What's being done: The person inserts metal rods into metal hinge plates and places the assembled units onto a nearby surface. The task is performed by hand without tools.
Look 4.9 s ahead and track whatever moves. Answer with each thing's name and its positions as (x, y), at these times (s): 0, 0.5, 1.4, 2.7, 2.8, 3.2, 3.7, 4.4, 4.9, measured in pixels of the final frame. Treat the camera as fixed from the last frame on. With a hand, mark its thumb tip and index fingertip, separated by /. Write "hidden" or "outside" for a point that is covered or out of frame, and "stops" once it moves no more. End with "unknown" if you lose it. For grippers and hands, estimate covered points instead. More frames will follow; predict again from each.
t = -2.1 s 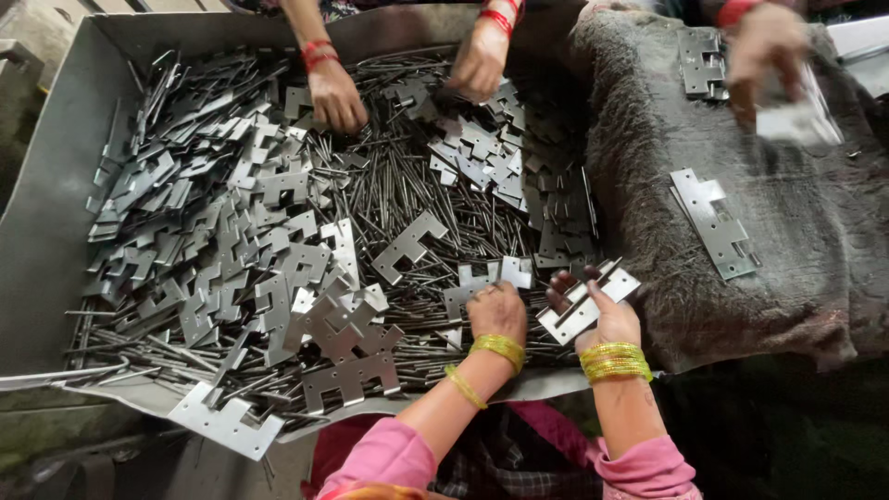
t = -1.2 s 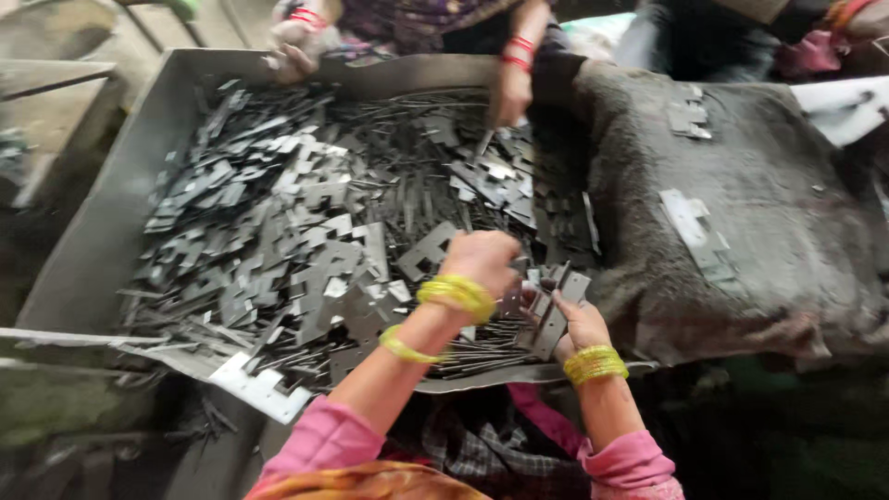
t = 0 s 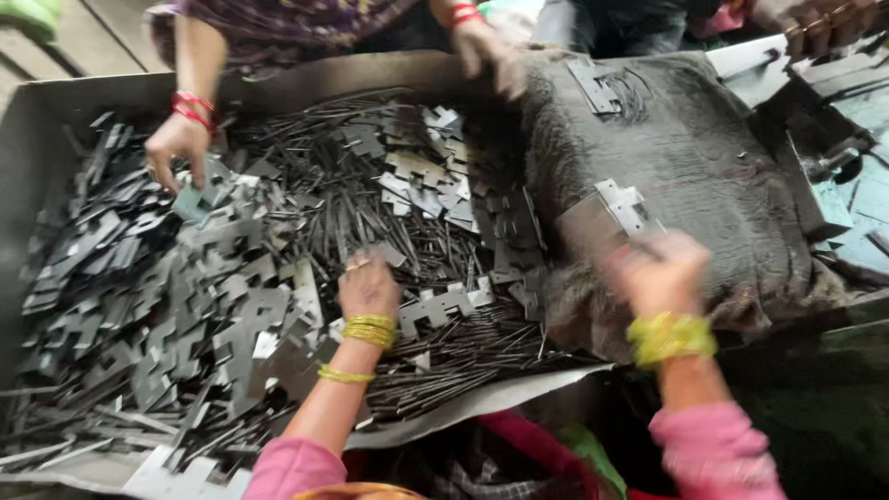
notched steel hinge plate: (611, 236) (709, 192) (709, 192) (709, 192) (709, 192) hidden hidden hidden hidden
notched steel hinge plate: (590, 231) (698, 195) (698, 195) (698, 195) (698, 195) hidden hidden hidden hidden
notched steel hinge plate: (383, 256) (500, 249) (533, 323) hidden hidden (491, 302) (474, 305) (665, 200) (664, 215)
notched steel hinge plate: (438, 307) (438, 307) (438, 307) (360, 290) (366, 295) (409, 300) (456, 337) (654, 210) (659, 219)
left hand: (396, 279)/(388, 265) (477, 259)/(485, 256) (430, 260)/(411, 250) (344, 266)/(337, 275) (358, 272)/(346, 275) (399, 274)/(414, 256) (446, 327)/(431, 308) (384, 276)/(378, 262) (373, 295)/(374, 296)
right hand: (621, 249)/(641, 236) (592, 223)/(567, 234) (525, 328)/(525, 327) (480, 269)/(485, 266) (487, 266)/(491, 263) (489, 283)/(473, 281) (468, 295)/(453, 291) (655, 210)/(683, 199) (465, 316)/(487, 304)

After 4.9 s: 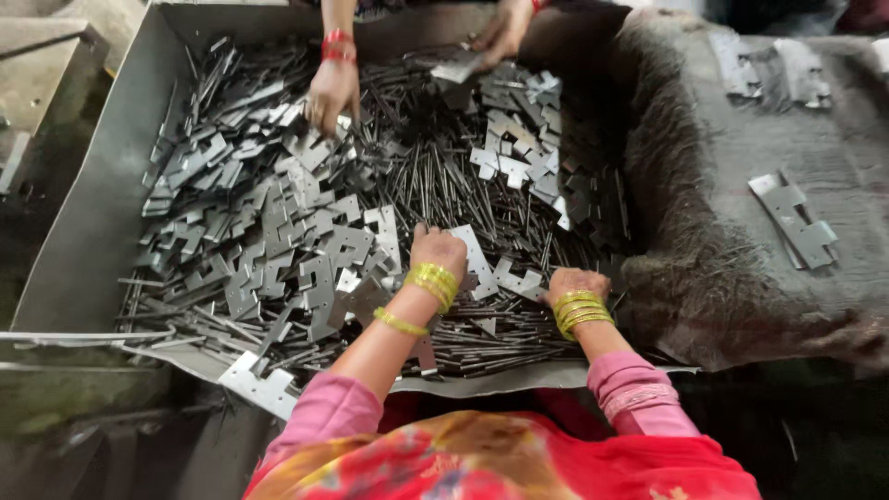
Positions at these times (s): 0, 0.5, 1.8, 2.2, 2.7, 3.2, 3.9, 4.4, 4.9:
notched steel hinge plate: (518, 281) (518, 281) hidden (602, 269) (528, 268) (615, 251) (775, 219) stops
notched steel hinge plate: hidden (454, 273) hidden hidden (522, 306) (550, 296) (792, 217) stops
left hand: (454, 255)/(453, 256) (443, 256)/(440, 244) (461, 314)/(443, 302) (460, 287)/(447, 280) (512, 305)/(497, 285) (523, 299)/(519, 266) (525, 357)/(531, 338) (481, 280)/(472, 250) (478, 282)/(476, 264)
right hand: (539, 293)/(563, 286) (539, 275)/(563, 264) (527, 213)/(537, 213) (595, 251)/(591, 247) (533, 267)/(517, 265) (586, 296)/(582, 276) (514, 243)/(533, 245) (524, 249)/(523, 239) (566, 265)/(557, 260)

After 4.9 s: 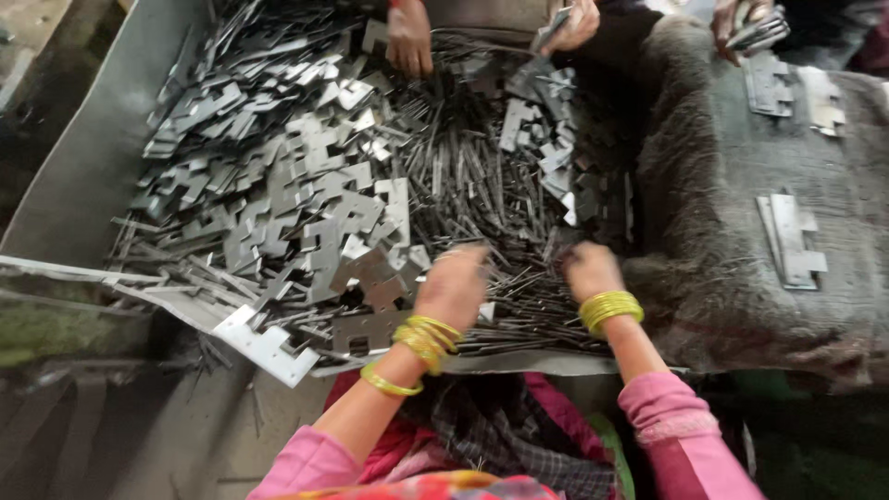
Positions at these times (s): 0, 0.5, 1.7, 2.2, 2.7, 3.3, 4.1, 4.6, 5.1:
notched steel hinge plate: (393, 208) (393, 208) (391, 212) (466, 241) (529, 276) (500, 310) (788, 251) stops
left hand: (488, 270)/(488, 252) (582, 221)/(556, 199) (388, 217)/(387, 215) (450, 250)/(450, 238) (527, 292)/(500, 269) (474, 310)/(489, 297) (483, 251)/(484, 247) (464, 267)/(463, 261) (388, 240)/(388, 233)
right hand: (567, 266)/(558, 260) (576, 306)/(574, 303) (534, 249)/(541, 250) (531, 256)/(532, 255) (548, 249)/(528, 251) (513, 312)/(514, 276) (594, 268)/(578, 267) (635, 198)/(613, 187) (556, 275)/(573, 263)

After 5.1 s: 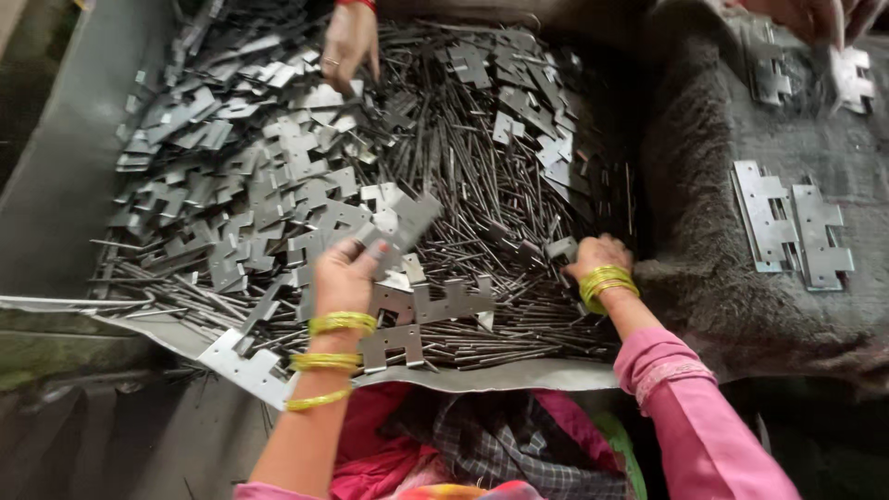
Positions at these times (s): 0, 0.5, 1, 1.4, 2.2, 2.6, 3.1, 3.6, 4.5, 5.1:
notched steel hinge plate: (400, 229) (400, 266) (419, 269) (421, 268) (499, 286) (545, 297) (537, 321) outside outside outside
notched steel hinge plate: hidden hidden hidden hidden (622, 248) (574, 259) (751, 245) outside outside outside
notched steel hinge plate: hidden (562, 279) (613, 258) hidden hidden hidden hidden hidden hidden hidden
notched steel hinge plate: hidden hidden hidden hidden hidden hidden hidden (505, 304) (475, 286) (452, 272)
left hand: (385, 246)/(385, 238) (396, 276)/(385, 261) (415, 282)/(402, 265) (419, 282)/(408, 268) (479, 290)/(469, 273) (534, 294)/(524, 268) (513, 293)/(519, 275) (488, 297)/(488, 287) (488, 232)/(486, 234) (430, 282)/(424, 271)
right hand: (568, 267)/(586, 253) (569, 270)/(579, 253) (602, 241)/(604, 237) (547, 225)/(558, 221) (636, 216)/(624, 212) (579, 248)/(551, 242) (541, 309)/(550, 274) outside (569, 250)/(582, 252) (637, 244)/(645, 244)

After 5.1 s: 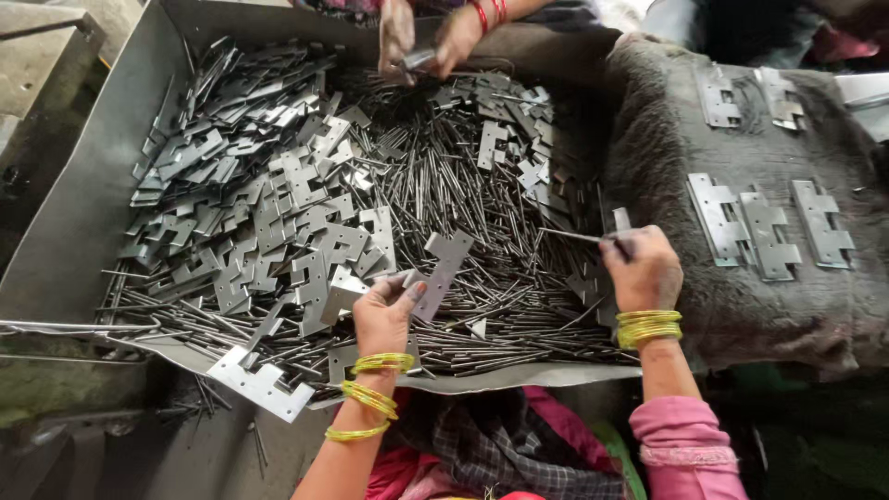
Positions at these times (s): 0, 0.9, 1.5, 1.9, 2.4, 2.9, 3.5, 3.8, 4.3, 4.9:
notched steel hinge plate: (442, 275) (508, 296) (720, 228) (543, 284) (630, 260) (722, 234) (593, 297) (558, 322) (521, 296) (540, 356)
thin metal rod: (576, 236) (508, 269) hidden hidden hidden hidden (588, 287) (551, 315) (504, 295) hidden
notched steel hinge plate: hidden hidden hidden hidden hidden hidden hidden (471, 303) (504, 324) (526, 363)
left hand: (422, 285)/(417, 276) (504, 295)/(496, 288) (387, 238)/(388, 241) (529, 275)/(541, 240) (412, 279)/(408, 267) (576, 286)/(566, 281) (483, 271)/(477, 269) (448, 304)/(449, 287) (500, 331)/(484, 310) (415, 287)/(415, 291)
right hand: (606, 240)/(614, 240) (541, 253)/(525, 249) (697, 245)/(718, 235) (539, 304)/(540, 258) (499, 312)/(488, 303) (682, 260)/(687, 242) (605, 270)/(586, 267) (554, 295)/(545, 288) (519, 289)/(498, 284) (533, 358)/(533, 344)

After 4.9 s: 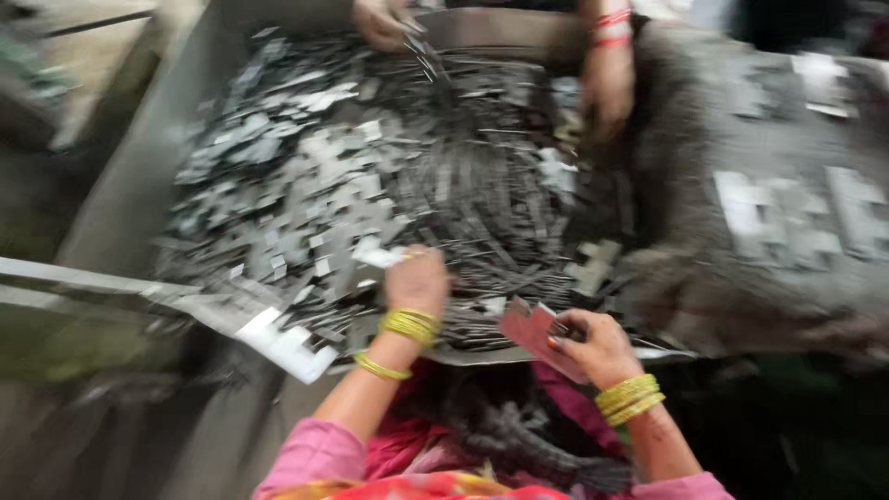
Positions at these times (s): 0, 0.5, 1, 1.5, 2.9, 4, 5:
notched steel hinge plate: (553, 331) (812, 178) (775, 142) (775, 142) hidden hidden hidden
notched steel hinge plate: (539, 337) (793, 191) (766, 144) (766, 144) hidden hidden hidden
notched steel hinge plate: hidden hidden (523, 208) (483, 289) hidden hidden hidden
notched steel hinge plate: (594, 267) (594, 267) (594, 267) (594, 267) (598, 262) (456, 274) (566, 292)
left hand: (436, 269)/(436, 273) (424, 235)/(420, 234) (508, 248)/(514, 243) (458, 270)/(449, 262) (588, 290)/(587, 284) (445, 288)/(439, 274) (560, 264)/(551, 249)
right hand: (548, 340)/(548, 327) (795, 200)/(817, 196) (589, 239)/(563, 260) (500, 302)/(494, 293) (608, 204)/(598, 214) (575, 268)/(588, 266) (594, 261)/(562, 260)

